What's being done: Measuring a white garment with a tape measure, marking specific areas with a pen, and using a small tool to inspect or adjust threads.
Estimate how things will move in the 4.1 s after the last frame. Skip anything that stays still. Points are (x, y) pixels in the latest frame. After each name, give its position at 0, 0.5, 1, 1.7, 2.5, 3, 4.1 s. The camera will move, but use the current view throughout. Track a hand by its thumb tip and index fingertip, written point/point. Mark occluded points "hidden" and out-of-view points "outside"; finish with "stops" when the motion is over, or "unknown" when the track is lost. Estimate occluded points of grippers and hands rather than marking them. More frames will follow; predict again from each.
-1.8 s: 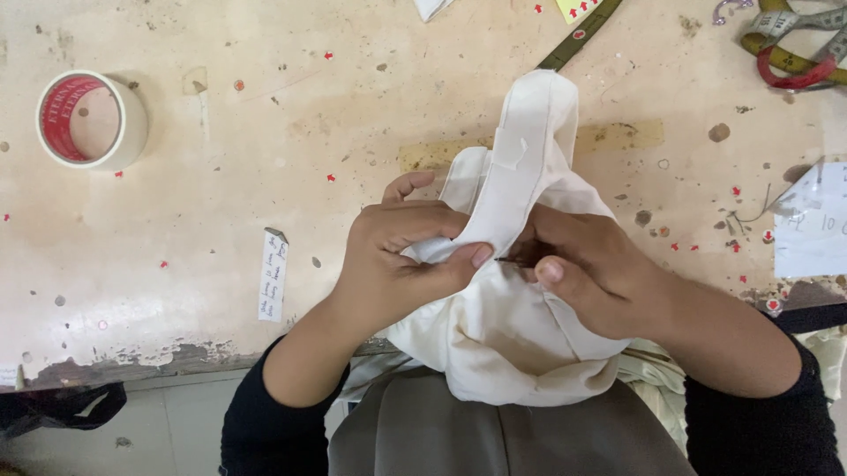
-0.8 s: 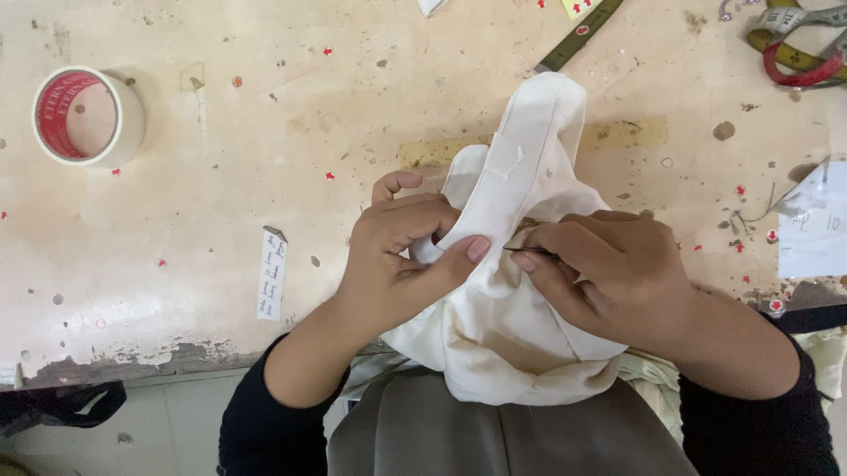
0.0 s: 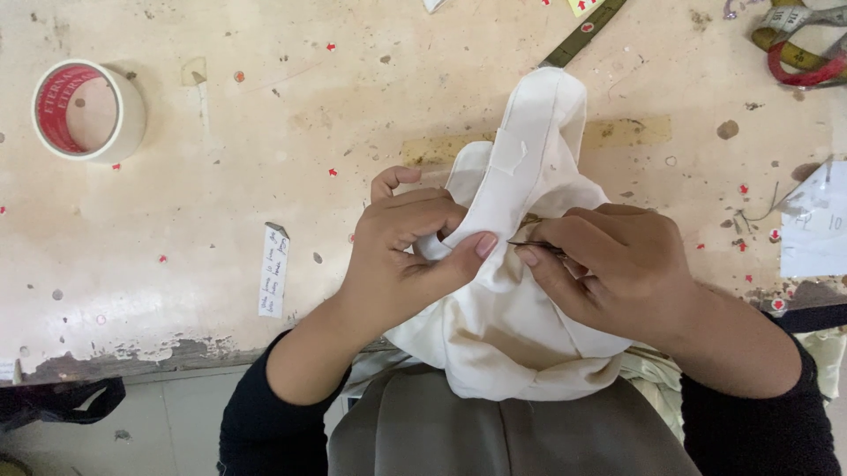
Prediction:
thread snips with orange handles: (536, 246) (534, 247) (632, 273) (542, 241) (543, 238) (544, 238) (566, 235)
left hand: (493, 237)/(442, 260) (491, 236)/(439, 262) (484, 236)/(433, 260) (492, 237)/(448, 263) (491, 236)/(448, 262) (491, 239)/(451, 260) (490, 240)/(460, 264)
right hand: (527, 247)/(535, 241) (524, 249)/(535, 243) (625, 233)/(616, 230) (536, 245)/(543, 239) (535, 242)/(543, 237) (537, 239)/(543, 238) (567, 257)/(566, 233)

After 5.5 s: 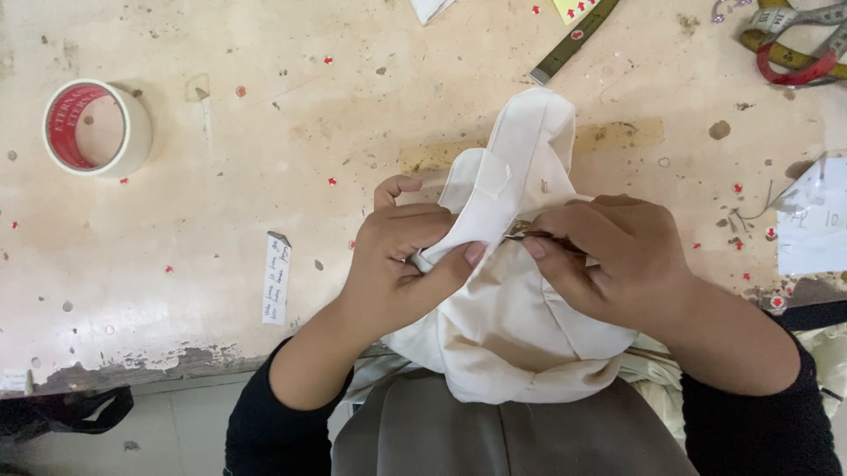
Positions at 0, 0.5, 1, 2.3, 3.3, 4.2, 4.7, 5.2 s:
thread snips with orange handles: (539, 237) (536, 234) (535, 229) (543, 231) (544, 230) (544, 230) (541, 229) (579, 245)

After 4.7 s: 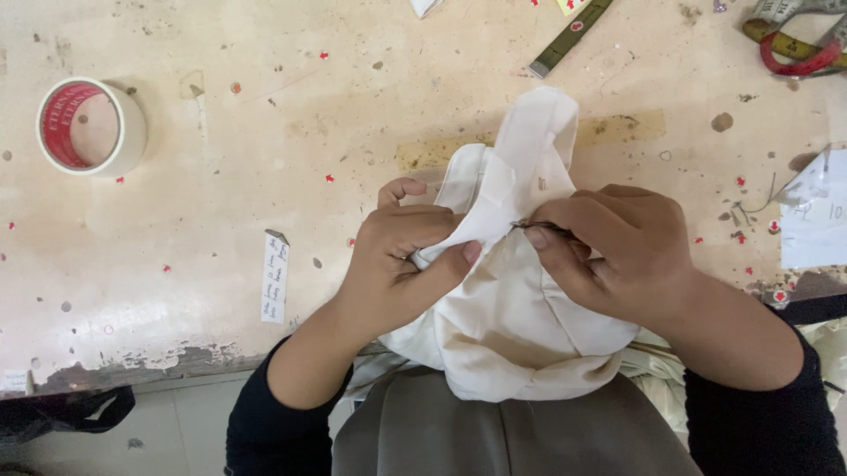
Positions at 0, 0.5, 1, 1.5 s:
white garment: (510, 274) (514, 277) (517, 280) (503, 304)
thread snips with orange handles: (543, 226) (581, 243) (733, 45) (725, 41)
yellow, grey and red tape measure: (795, 36) (795, 36) (795, 36) (835, 47)
left hand: (474, 243)/(426, 272) (480, 244)/(434, 272) (477, 225)/(447, 232) (352, 234)/(359, 254)
right hand: (537, 223)/(546, 225) (547, 245)/(555, 222) (694, 54)/(717, 33) outside

